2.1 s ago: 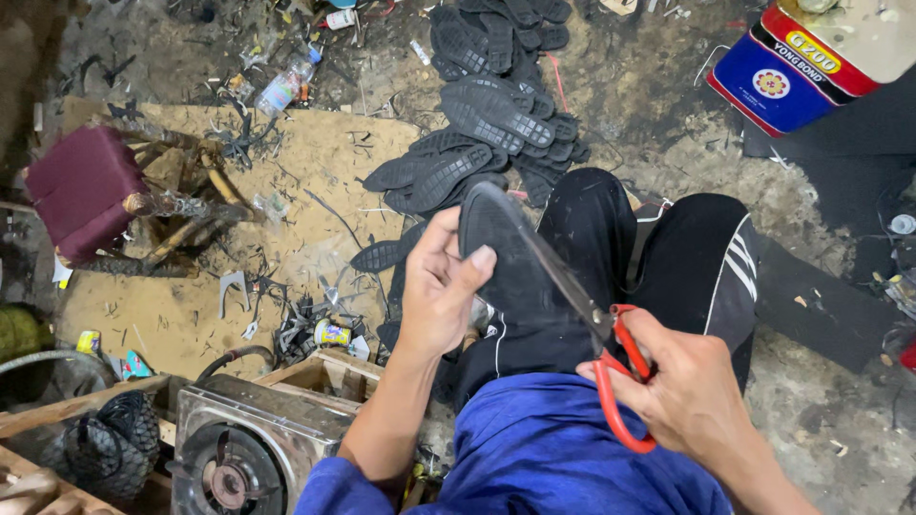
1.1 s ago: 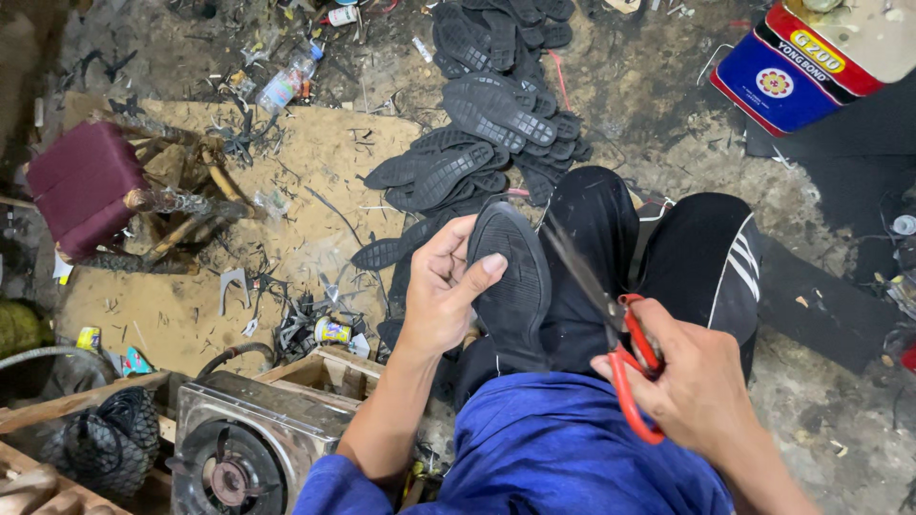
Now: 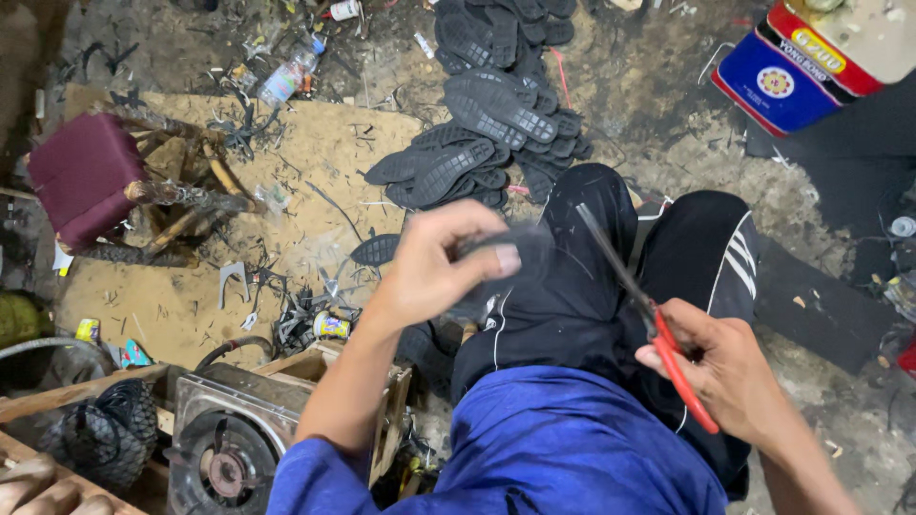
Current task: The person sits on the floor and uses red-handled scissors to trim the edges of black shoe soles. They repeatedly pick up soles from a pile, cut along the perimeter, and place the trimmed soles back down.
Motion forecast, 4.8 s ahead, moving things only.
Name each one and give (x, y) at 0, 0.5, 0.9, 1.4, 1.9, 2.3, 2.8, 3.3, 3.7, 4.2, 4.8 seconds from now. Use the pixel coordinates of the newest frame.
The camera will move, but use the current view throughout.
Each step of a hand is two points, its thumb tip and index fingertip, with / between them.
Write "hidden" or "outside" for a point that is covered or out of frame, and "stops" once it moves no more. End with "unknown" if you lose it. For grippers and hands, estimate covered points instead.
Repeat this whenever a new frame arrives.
red-handled scissors: (647, 312) (620, 310) (585, 299) (581, 294) (589, 307) (589, 300) (592, 303) (597, 307) (587, 305) (584, 318) (580, 315)
black shoe sole: (512, 257) (467, 198) (451, 198) (453, 200) (463, 204) (481, 214) (484, 220) (479, 228) (476, 212) (464, 204) (468, 214)
left hand: (512, 256)/(507, 244) (491, 228)/(469, 180) (511, 245)/(476, 196) (510, 251)/(474, 199) (509, 261)/(477, 198) (527, 277)/(502, 198) (528, 288)/(507, 200) (485, 245)/(480, 194) (519, 274)/(483, 186) (487, 247)/(472, 192) (504, 260)/(481, 201)
right hand: (641, 350)/(668, 346) (599, 363)/(619, 312) (556, 357)/(601, 290) (553, 355)/(601, 292) (562, 360)/(605, 319) (563, 359)/(605, 302) (565, 363)/(607, 312) (575, 360)/(602, 317) (560, 368)/(601, 298) (558, 379)/(599, 333) (551, 371)/(597, 316)

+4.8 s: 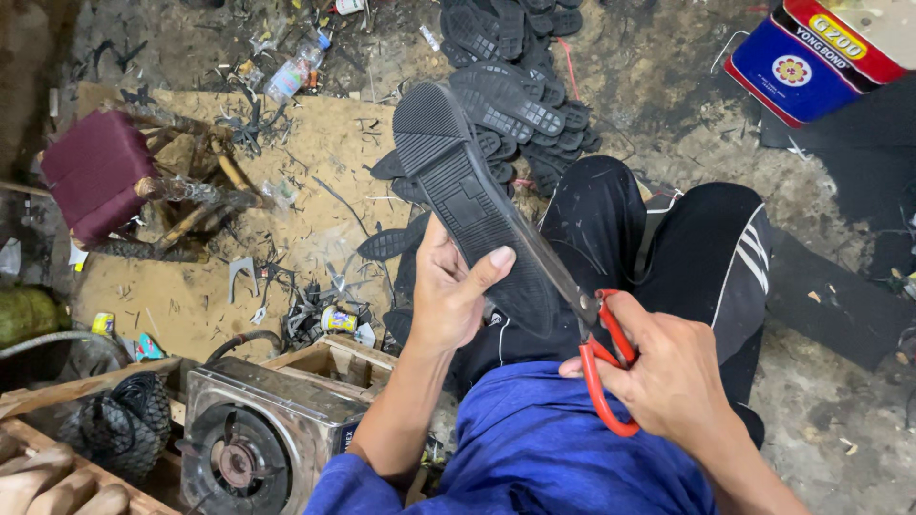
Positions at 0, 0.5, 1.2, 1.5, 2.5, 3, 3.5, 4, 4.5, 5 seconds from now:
red-handled scissors: (587, 310) (590, 310) (583, 313) (581, 308) (598, 303) (579, 301) (584, 284) (606, 312) (610, 314) (665, 281)
black shoe sole: (472, 209) (473, 209) (486, 233) (498, 256) (527, 259) (519, 268) (518, 266) (494, 255) (501, 274) (444, 166)
left hand: (509, 255)/(486, 195) (498, 251)/(476, 185) (496, 247)/(472, 183) (505, 257)/(485, 202) (514, 257)/(500, 192) (496, 250)/(491, 221) (510, 267)/(511, 229) (484, 262)/(496, 218) (484, 280)/(505, 240) (382, 182)/(346, 151)
right hand: (556, 367)/(604, 311) (578, 359)/(608, 331) (577, 353)/(615, 347) (576, 351)/(602, 327) (589, 332)/(610, 327) (559, 366)/(589, 292) (547, 348)/(604, 285) (581, 379)/(639, 319) (597, 388)/(641, 318) (645, 327)/(666, 307)

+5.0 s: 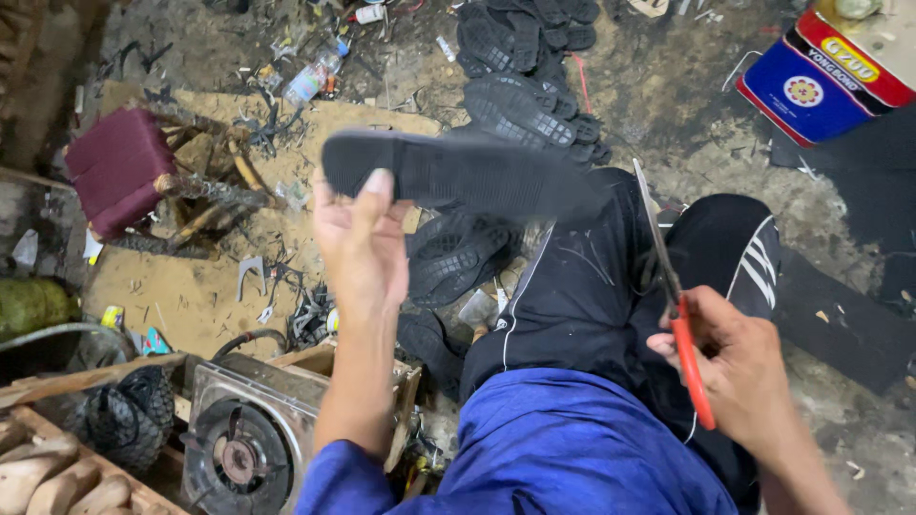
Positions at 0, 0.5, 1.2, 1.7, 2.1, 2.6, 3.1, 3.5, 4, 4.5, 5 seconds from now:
red-handled scissors: (673, 293) (600, 304) (593, 333) (650, 324) (675, 308) (676, 295) (667, 316) (642, 305) (674, 320) (659, 338) (647, 330)
black shoe sole: (458, 172) (477, 227) (431, 232) (421, 283) (409, 270) (433, 343) (409, 327) stops
black shoe sole: (458, 266) (458, 266) (458, 266) (458, 266) (458, 266) (458, 266) (437, 245) (427, 261) (467, 177) (552, 157) (607, 205)
left hand: (397, 185)/(364, 154) (510, 260)/(471, 193) (494, 280)/(449, 187) (476, 270)/(462, 191) (435, 267)/(428, 248) (476, 325)/(467, 314) (477, 239)/(459, 245) (472, 276)/(424, 298) (531, 244)/(521, 183) (544, 229)/(500, 139) (556, 253)/(514, 163)
right hand: (652, 339)/(673, 320) (567, 366)/(619, 303) (551, 394)/(615, 329) (621, 363)/(643, 348) (653, 340)/(659, 339) (664, 319)/(665, 333) (654, 338)/(654, 351) (618, 338)/(635, 340) (646, 351)/(680, 348) (646, 373)/(672, 339) (633, 365)/(669, 359)

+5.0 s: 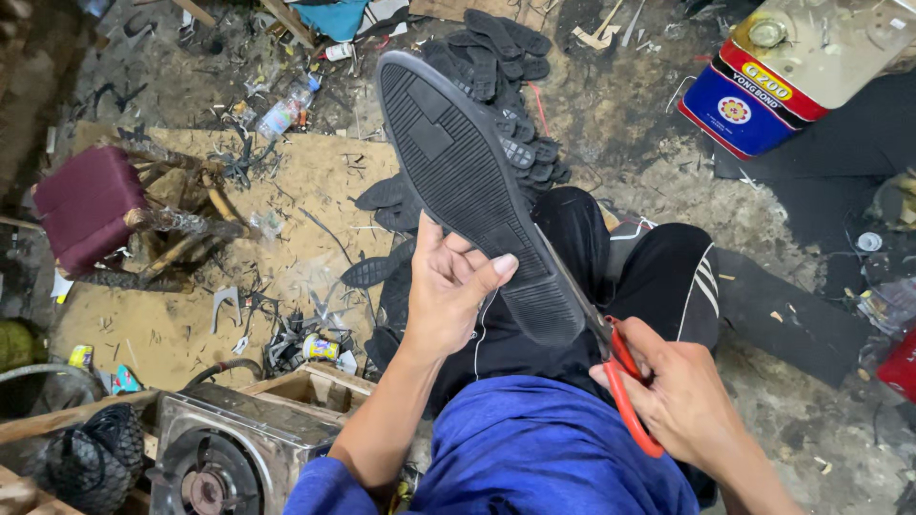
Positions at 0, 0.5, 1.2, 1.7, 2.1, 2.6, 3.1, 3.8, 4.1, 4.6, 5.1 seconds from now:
red-handled scissors: (603, 333) (612, 331) (614, 318) (604, 303) (613, 307) (643, 297) (595, 305) (576, 310) (576, 311) (581, 310) (568, 302)
black shoe sole: (479, 197) (514, 225) (519, 259) (533, 289) (520, 277) (448, 158) (461, 210) (441, 203) (439, 207) (445, 212) (446, 221)
left hand: (507, 262)/(464, 181) (491, 248)/(479, 201) (483, 240)/(480, 211) (519, 277)/(522, 244) (511, 275)/(519, 239) (391, 192)/(370, 169) (497, 240)/(463, 189) (494, 250)/(445, 189) (490, 252)/(444, 188) (498, 266)/(457, 195) (502, 270)/(475, 204)
right hand: (591, 367)/(625, 360) (598, 359)/(610, 354) (589, 352)/(606, 334) (574, 354)/(623, 296) (579, 361)/(640, 315) (629, 331)/(653, 321) (571, 354)/(608, 307) (541, 360)/(592, 312) (550, 362)/(587, 324) (556, 364)/(593, 327) (543, 356)/(582, 303)

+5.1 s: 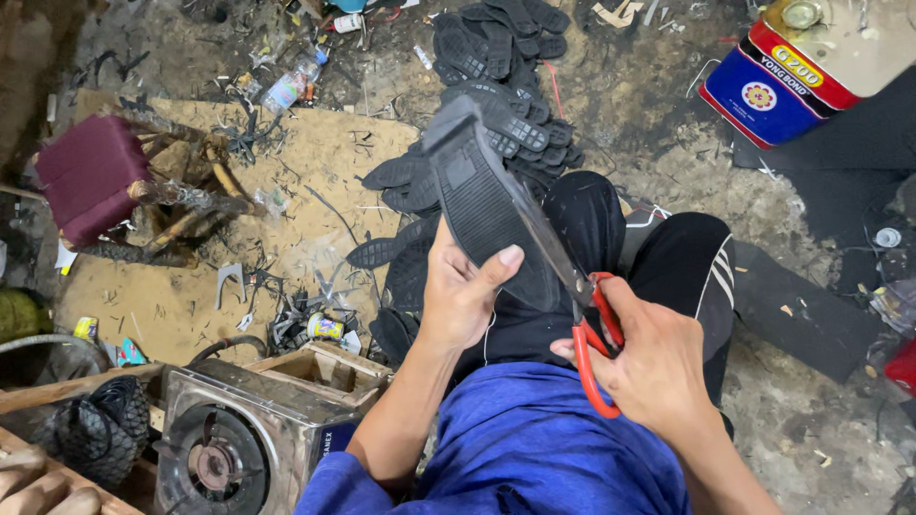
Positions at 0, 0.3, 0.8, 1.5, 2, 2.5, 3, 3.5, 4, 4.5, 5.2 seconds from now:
red-handled scissors: (581, 290) (588, 298) (581, 302) (576, 308) (568, 311) (566, 303) (582, 316) (577, 294) (584, 296) (593, 303) (582, 300)
black shoe sole: (484, 205) (481, 201) (482, 201) (473, 200) (466, 221) (490, 254) (508, 261) (511, 256) (502, 252) (488, 248) (496, 259)
left hand: (516, 256)/(490, 187) (502, 251)/(484, 188) (503, 250)/(484, 181) (503, 252)/(470, 173) (472, 227)/(444, 174) (494, 252)/(468, 188) (495, 247)/(469, 181) (488, 247)/(484, 209) (497, 258)/(493, 207) (484, 257)/(487, 206) (491, 269)/(499, 226)
right hand: (553, 345)/(595, 292) (562, 348)/(603, 317) (562, 354)/(594, 312) (555, 359)/(588, 305) (551, 368)/(586, 319) (544, 358)/(587, 321) (550, 359)/(591, 353) (552, 357)/(599, 289) (554, 358)/(607, 302) (562, 369)/(618, 303) (551, 370)/(606, 301)

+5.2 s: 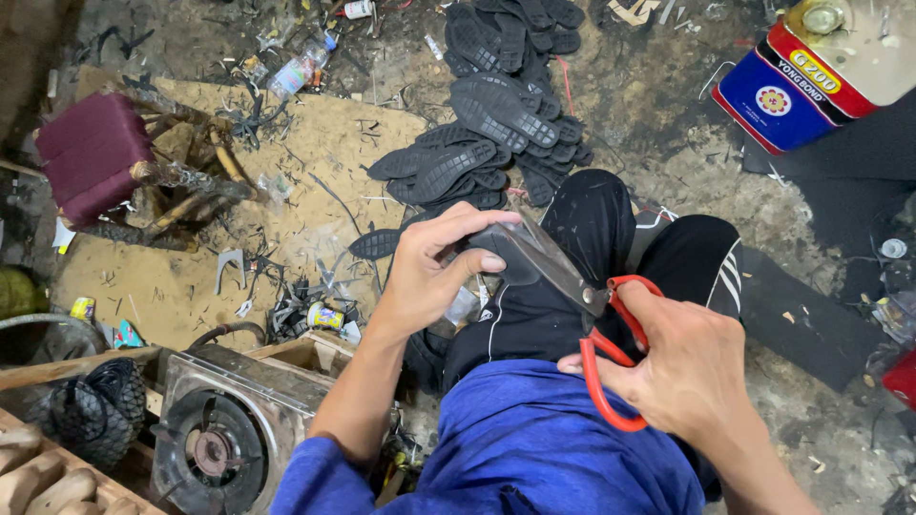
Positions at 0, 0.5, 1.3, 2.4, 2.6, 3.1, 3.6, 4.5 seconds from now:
red-handled scissors: (591, 299) (599, 315) (597, 301) (576, 281) (575, 279) (585, 298) (586, 302) (651, 283)
black shoe sole: (507, 255) (491, 256) (501, 259) (442, 184) (463, 191) (454, 164) (455, 171) (415, 343)
left hand: (500, 265)/(511, 221) (476, 263)/(490, 184) (493, 260)/(493, 217) (507, 248)/(477, 187) (508, 246)/(477, 184) (501, 249)/(472, 170) (502, 252)/(475, 173) (440, 348)/(427, 338)
right hand: (557, 368)/(615, 301) (575, 383)/(632, 318) (565, 362)/(633, 324) (540, 340)/(599, 278) (538, 340)/(597, 274) (557, 353)/(605, 312) (561, 355)/(610, 323) (636, 318)/(648, 314)

